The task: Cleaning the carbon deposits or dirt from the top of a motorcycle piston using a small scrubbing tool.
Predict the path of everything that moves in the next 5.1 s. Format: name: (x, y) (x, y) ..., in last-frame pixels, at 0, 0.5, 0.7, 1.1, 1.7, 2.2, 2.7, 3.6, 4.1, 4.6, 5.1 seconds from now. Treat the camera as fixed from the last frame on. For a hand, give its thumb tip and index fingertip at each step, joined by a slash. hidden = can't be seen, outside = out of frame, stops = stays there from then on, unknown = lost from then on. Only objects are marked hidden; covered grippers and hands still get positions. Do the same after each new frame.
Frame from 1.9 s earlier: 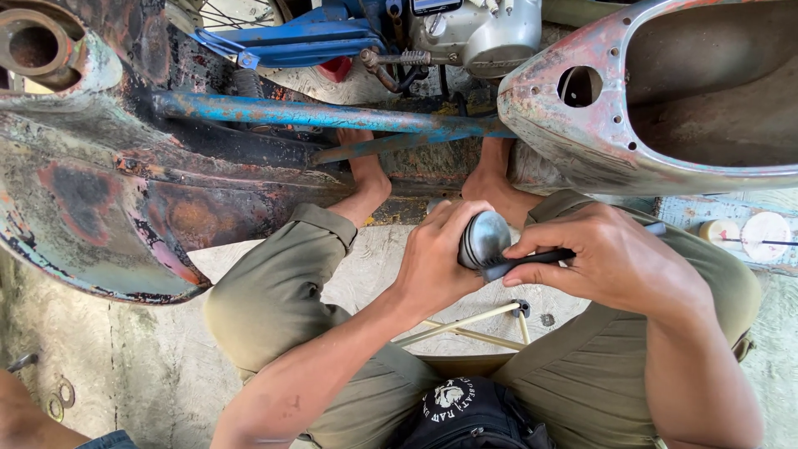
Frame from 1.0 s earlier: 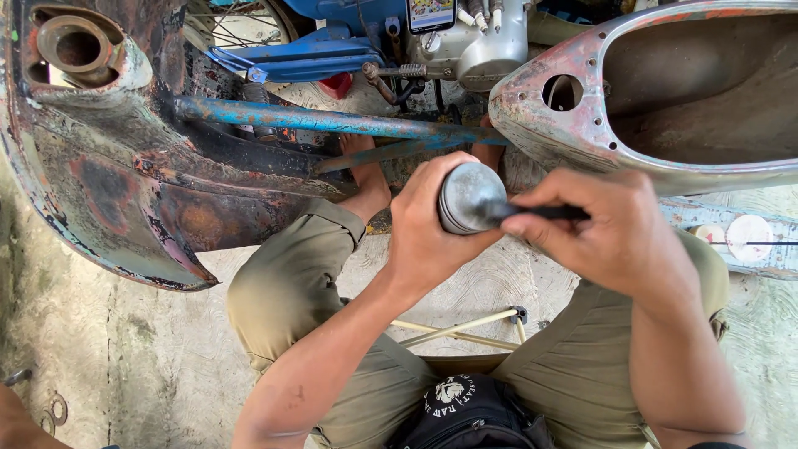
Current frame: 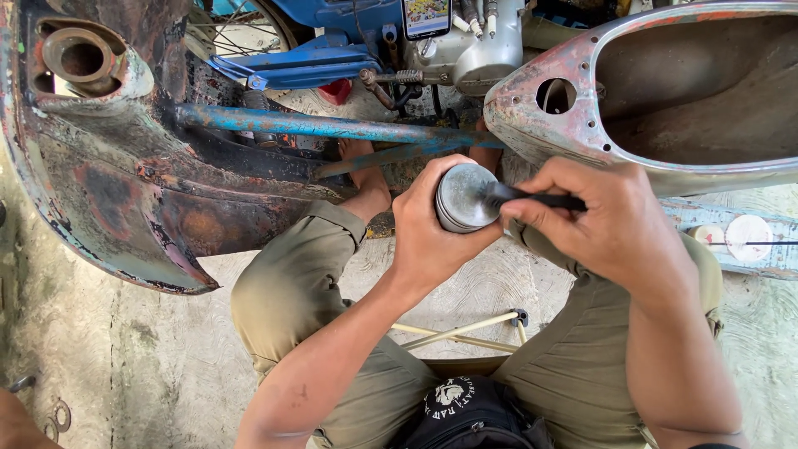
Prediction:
silver metal piston: (469, 198) (471, 198) (471, 199) (470, 202) (469, 200) (468, 201) (465, 201) (462, 199) (466, 202) (463, 204) (457, 209)
small black-handled wire brush: (565, 202) (552, 226) (567, 200) (567, 203) (568, 202) (548, 228) (555, 214) (553, 215) (560, 201) (549, 217) (538, 211)
left hand: (507, 215)/(472, 168) (508, 221)/(472, 168) (499, 219)/(475, 170) (500, 220)/(474, 171) (496, 223)/(474, 172) (507, 222)/(472, 173) (504, 225)/(471, 173) (497, 218)/(467, 172) (494, 222)/(470, 172) (496, 222)/(468, 175) (482, 229)/(461, 183)
right hand: (507, 219)/(523, 201) (495, 243)/(506, 221) (508, 212)/(525, 196) (511, 214)/(528, 195) (509, 220)/(522, 201) (493, 235)/(509, 218) (497, 228)/(514, 215) (498, 224)/(519, 211) (504, 209)/(522, 201) (497, 223)/(517, 214) (487, 223)/(502, 213)

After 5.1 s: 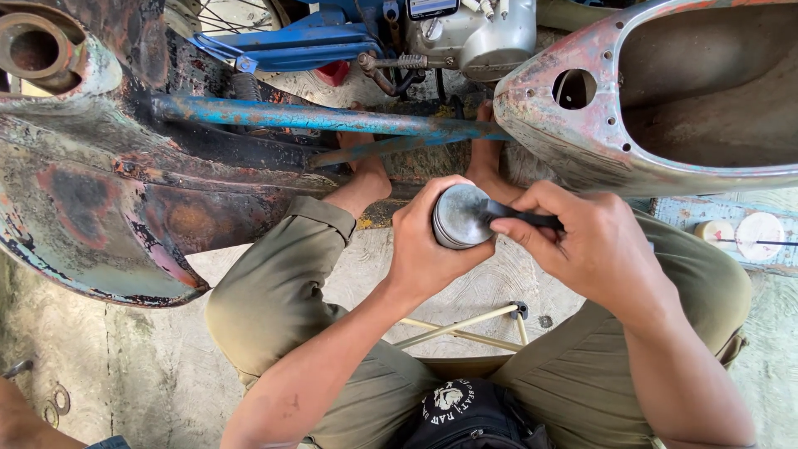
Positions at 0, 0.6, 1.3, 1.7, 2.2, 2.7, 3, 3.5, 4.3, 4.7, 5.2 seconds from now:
silver metal piston: (464, 216) (469, 221) (469, 221) (478, 226) (476, 216) (474, 213) (468, 212) stops
small black-handled wire brush: (554, 222) (554, 228) (555, 228) (567, 216) (544, 234) (550, 216) (538, 222) (533, 222) (522, 240) (524, 236) (539, 216)
left hand: (490, 238)/(469, 188) (497, 241)/(476, 191) (501, 242)/(478, 192) (510, 243)/(490, 193) (507, 239)/(486, 187) (495, 233)/(482, 187) (495, 234)/(473, 187) (487, 229)/(471, 187) (492, 231)/(470, 190) (490, 230)/(471, 192) (485, 234)/(472, 192)
right hand: (496, 234)/(513, 222) (499, 241)/(513, 224) (503, 243)/(517, 226) (514, 224)/(526, 205) (497, 247)/(505, 227) (499, 228)/(511, 214) (490, 233)/(503, 217) (488, 229)/(502, 215) (479, 249)/(488, 231) (480, 244)/(488, 228) (489, 228)/(500, 213)

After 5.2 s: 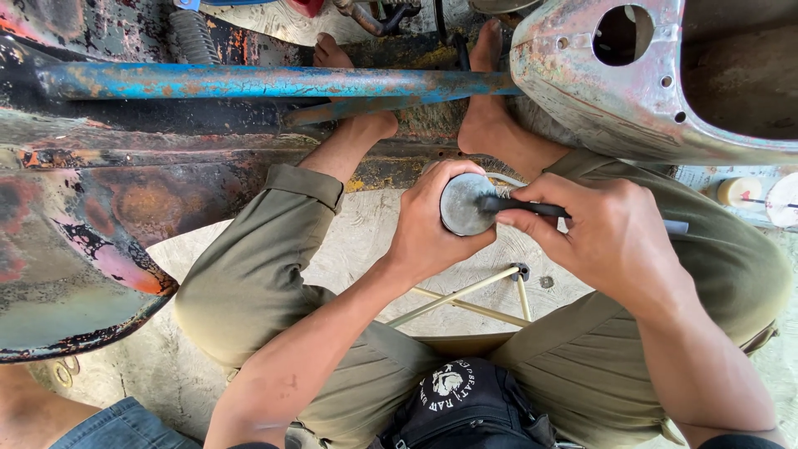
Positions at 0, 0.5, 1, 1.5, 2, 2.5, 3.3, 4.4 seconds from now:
silver metal piston: (469, 205) (469, 205) (467, 204) (468, 202) (470, 201) (479, 215) stops
small black-handled wire brush: (561, 211) (544, 232) (551, 222) (552, 221) (545, 226) (563, 205) (548, 224) (548, 220)
right hand: (499, 223)/(512, 203) (491, 239)/(501, 218) (493, 235)/(505, 215) (495, 231)/(511, 214) (490, 236)/(508, 220) (502, 214)/(517, 197) (493, 227)/(505, 207) (495, 225)/(504, 206)

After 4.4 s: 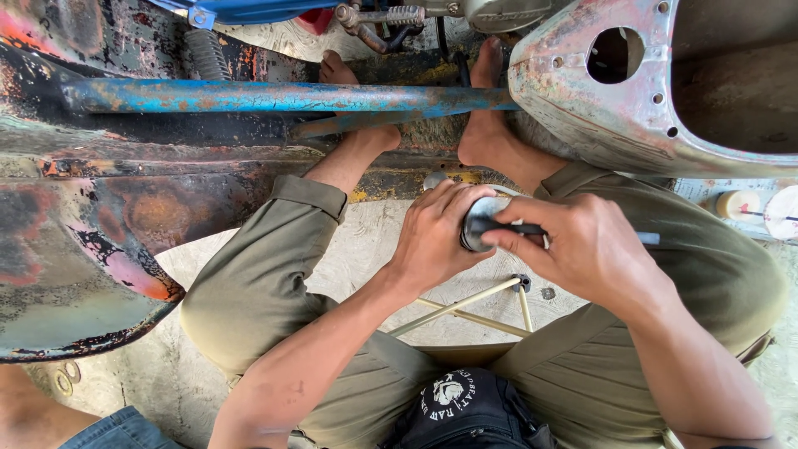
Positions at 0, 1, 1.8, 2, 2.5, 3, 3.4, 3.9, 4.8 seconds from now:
small black-handled wire brush: (546, 229) (550, 223) (550, 234) (562, 217) (558, 223) (553, 233) (553, 238) (563, 225) (559, 219)
right hand: (494, 234)/(504, 216) (495, 229)/(508, 214) (495, 245)/(505, 228) (502, 228)/(516, 210) (500, 230)/(518, 214) (498, 242)/(506, 227) (497, 249)/(506, 232) (503, 237)/(515, 223) (501, 227)/(515, 211)

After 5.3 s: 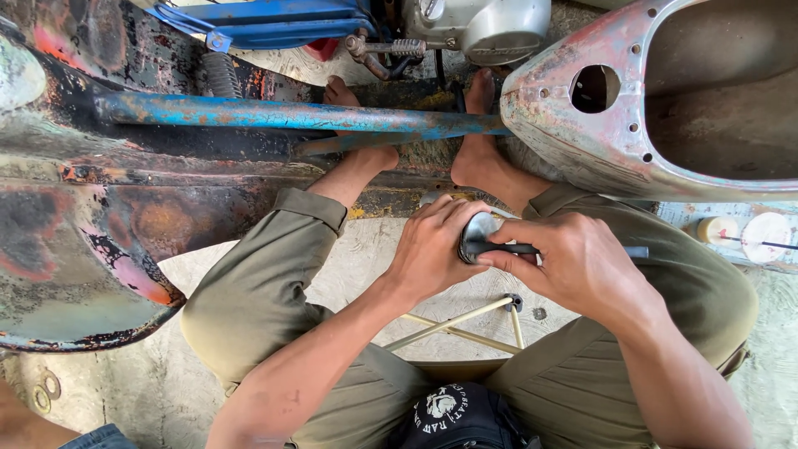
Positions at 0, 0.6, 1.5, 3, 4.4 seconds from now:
small black-handled wire brush: (540, 249) (554, 234) (555, 228) (548, 248) (549, 238)
right hand: (488, 256)/(498, 241) (498, 244)/(512, 232) (500, 236)/(518, 224) (496, 258)/(505, 246) (497, 250)/(505, 231)

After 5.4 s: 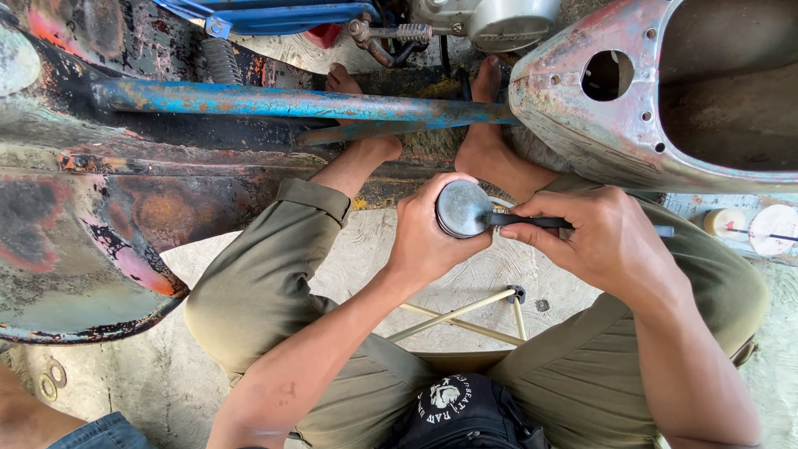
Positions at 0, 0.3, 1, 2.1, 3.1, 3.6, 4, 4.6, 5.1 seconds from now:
silver metal piston: (463, 208) (460, 207) (466, 213) (471, 216) (484, 229) stops
small black-handled wire brush: (561, 223) (556, 229) (546, 235) (563, 220) (560, 226) (564, 225) (562, 226) (548, 243) (561, 230)
left hand: (487, 229)/(473, 186) (490, 226)/(471, 185) (489, 231)/(473, 188) (494, 230)/(483, 192) (491, 241)/(490, 199) (493, 251)/(494, 200) stops
right hand: (503, 240)/(511, 224) (499, 241)/(509, 227) (492, 246)/(501, 227) (505, 226)/(516, 216) (499, 230)/(512, 218) (503, 232)/(514, 218) (504, 236)/(519, 225) (496, 255)/(505, 233) (504, 242)/(513, 224)

